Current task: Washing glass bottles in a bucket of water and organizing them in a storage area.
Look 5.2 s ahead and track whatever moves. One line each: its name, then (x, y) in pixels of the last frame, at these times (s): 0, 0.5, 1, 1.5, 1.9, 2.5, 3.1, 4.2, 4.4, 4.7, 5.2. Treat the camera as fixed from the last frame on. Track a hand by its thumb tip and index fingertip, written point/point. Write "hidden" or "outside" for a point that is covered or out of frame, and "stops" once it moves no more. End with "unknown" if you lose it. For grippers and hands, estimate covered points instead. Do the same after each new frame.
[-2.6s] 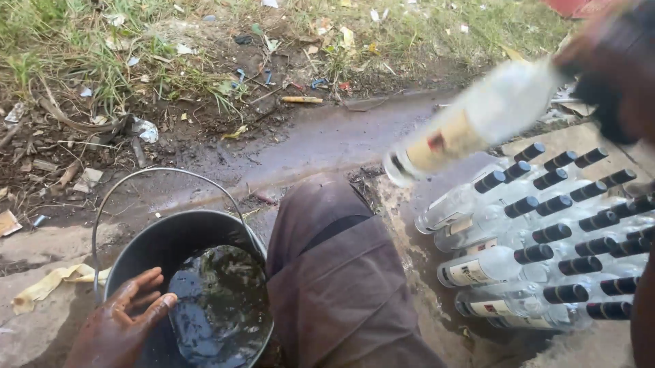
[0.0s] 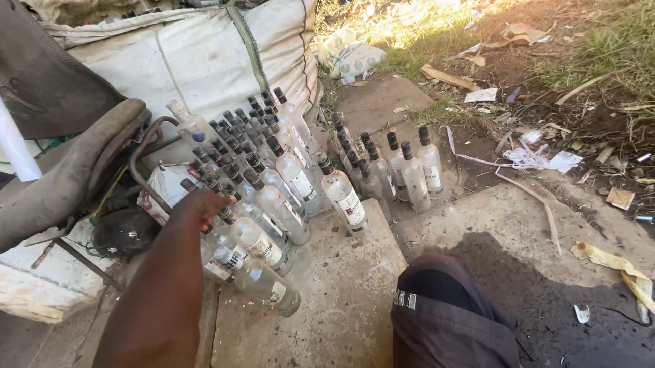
clear glass bottle with white label and black neck: (256, 241) (261, 210) (454, 302) outside outside outside outside outside outside outside outside
left hand: (230, 196)/(213, 208) (249, 162)/(234, 154) unknown

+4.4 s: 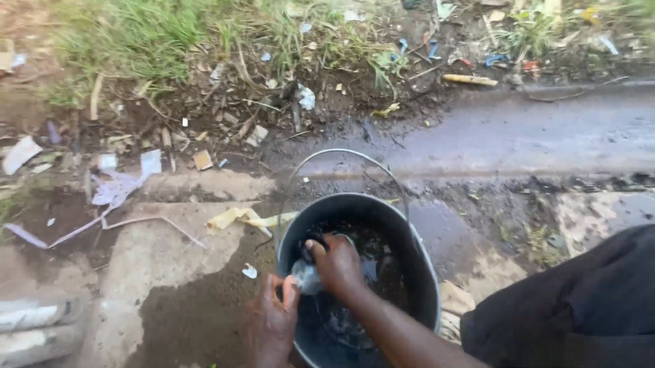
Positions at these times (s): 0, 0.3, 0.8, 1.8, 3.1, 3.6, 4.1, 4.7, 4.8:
clear glass bottle with white label and black neck: (307, 274) (317, 255) (313, 258) (302, 267) (329, 266) (348, 262) (330, 281) (325, 288) (324, 286)
dark scrubbing cloth: (311, 244) hidden hidden hidden hidden (313, 257) hidden hidden hidden
left hand: (288, 278)/(280, 286) (289, 273)/(282, 282) (285, 267)/(277, 275) (284, 262)/(282, 275) (301, 261)/(298, 264) (306, 285)/(311, 299) (322, 311)/(312, 294) (304, 316)/(292, 291) (307, 312)/(292, 289)
right hand: (312, 236)/(321, 241) (351, 236)/(356, 244) (350, 256)/(353, 258) (320, 235)/(323, 253) (354, 324)/(355, 323) (297, 257)/(317, 248) (352, 248)/(352, 250) (324, 245)/(331, 241) (319, 248)/(321, 232)

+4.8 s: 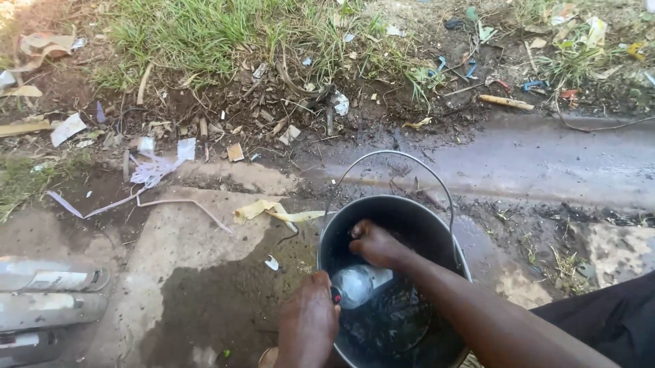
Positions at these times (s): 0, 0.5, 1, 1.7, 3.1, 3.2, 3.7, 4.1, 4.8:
clear glass bottle with white label and black neck: (356, 285) (354, 285) (352, 285) (353, 272) (351, 297) (346, 315) (344, 324) (350, 296) (360, 226)
dark scrubbing cloth: hidden (340, 256) hidden hidden hidden hidden hidden (385, 223) (355, 241)
left hand: (337, 310)/(324, 284) (337, 304)/(325, 278) (342, 319)/(326, 294) (346, 302)/(331, 282) (329, 335)/(325, 303) (309, 354)/(301, 306) outside/(297, 323) (332, 327)/(318, 295) (334, 239)/(368, 247)
right hand: (351, 248)/(352, 234) (341, 257)/(349, 262) (377, 245)/(378, 248) (383, 267)/(387, 273) (366, 235)/(363, 230) (363, 241)/(362, 238) (371, 250)/(377, 270) (377, 232)/(384, 225) (335, 236)/(349, 249)

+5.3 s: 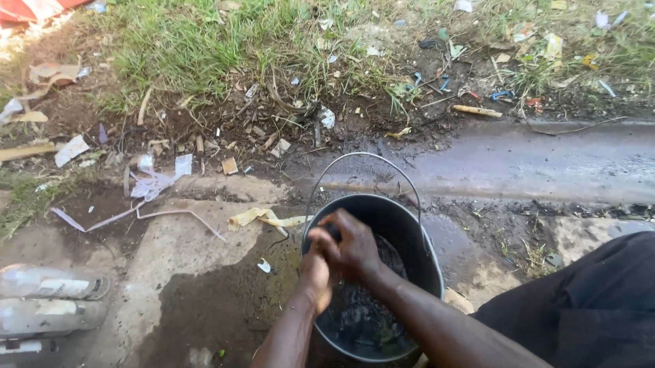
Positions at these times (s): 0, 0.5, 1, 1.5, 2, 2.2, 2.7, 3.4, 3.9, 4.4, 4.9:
clear glass bottle with white label and black neck: (340, 231) (340, 241) (333, 261) (355, 249) (346, 253) (339, 257) (330, 268) (328, 261) stops
dark scrubbing cloth: (331, 234) (351, 276) (368, 310) (364, 320) (360, 329) (359, 332) hidden hidden hidden hidden hidden
left hand: (323, 228)/(339, 227) (345, 240)/(339, 228) (307, 239)/(304, 244) (310, 245)/(313, 251) (324, 249)/(317, 258) (328, 269)/(315, 257) (324, 287)/(308, 268) (321, 278)/(310, 256) stops
right hand: (317, 229)/(321, 222) (369, 243)/(373, 246) (358, 310)/(359, 302) (327, 234)/(322, 238) (362, 304)/(361, 305) (345, 330)/(343, 320) (355, 252)/(350, 254) (355, 253)/(347, 260) (354, 253)/(348, 253) (348, 238)/(348, 250) (349, 244)/(345, 255)

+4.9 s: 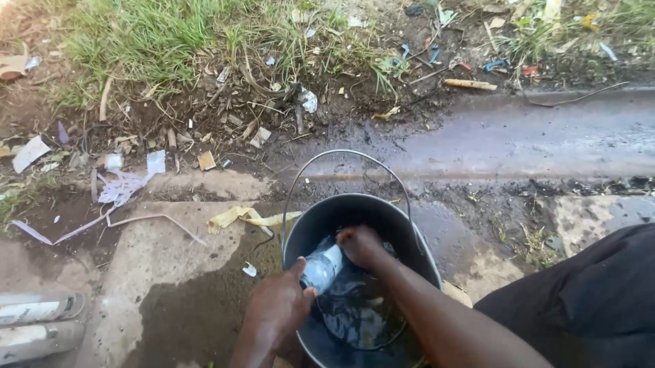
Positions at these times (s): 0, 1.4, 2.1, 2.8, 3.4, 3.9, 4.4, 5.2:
clear glass bottle with white label and black neck: (322, 267) (332, 266) (329, 286) (341, 269) (322, 284) (336, 258) (328, 281) (316, 272)
dark scrubbing cloth: hidden hidden (317, 272) (335, 238) (324, 248) (316, 255) hidden hidden
left hand: (315, 293)/(302, 265) (318, 290)/(301, 261) (302, 239)/(323, 252) (341, 261)/(350, 239) (308, 268)/(289, 268) (295, 266)/(298, 276) (303, 286)/(303, 292) (295, 268)/(300, 266)
right hand: (342, 242)/(339, 254) (365, 257)/(369, 260) (322, 279)/(314, 279) (309, 211)/(329, 203) (364, 267)/(366, 264) (305, 245)/(313, 250) (356, 242)/(366, 242) (337, 244)/(338, 248)

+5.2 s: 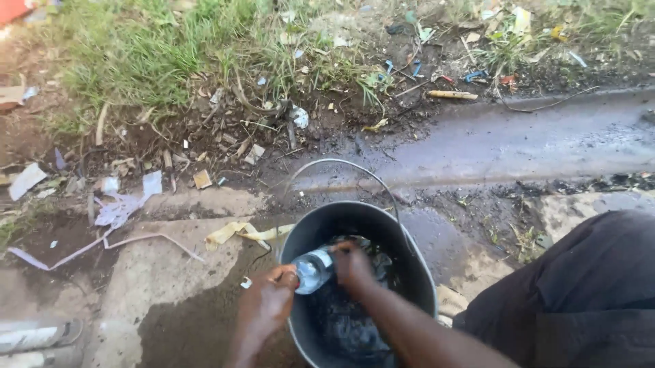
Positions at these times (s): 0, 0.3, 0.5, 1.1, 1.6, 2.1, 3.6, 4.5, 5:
clear glass bottle with white label and black neck: (312, 270) (314, 261) (309, 267) (317, 275) (317, 289) (309, 295) (334, 306) (312, 299) (312, 279)
left hand: (291, 266)/(297, 266) (292, 272)/(296, 269) (294, 272)/(297, 269) (308, 315)/(309, 288) (312, 321)/(297, 291) (318, 326)/(298, 294) (316, 349)/(308, 332) (292, 288)/(311, 299) (263, 276)/(294, 273)
right hand: (333, 244)/(334, 248) (357, 243)/(354, 251) (328, 238)/(329, 247) (327, 251)/(325, 250) (322, 260)/(329, 266) (312, 263)/(316, 264) (340, 241)/(353, 257) (318, 260)/(318, 265) (346, 283)/(354, 259)

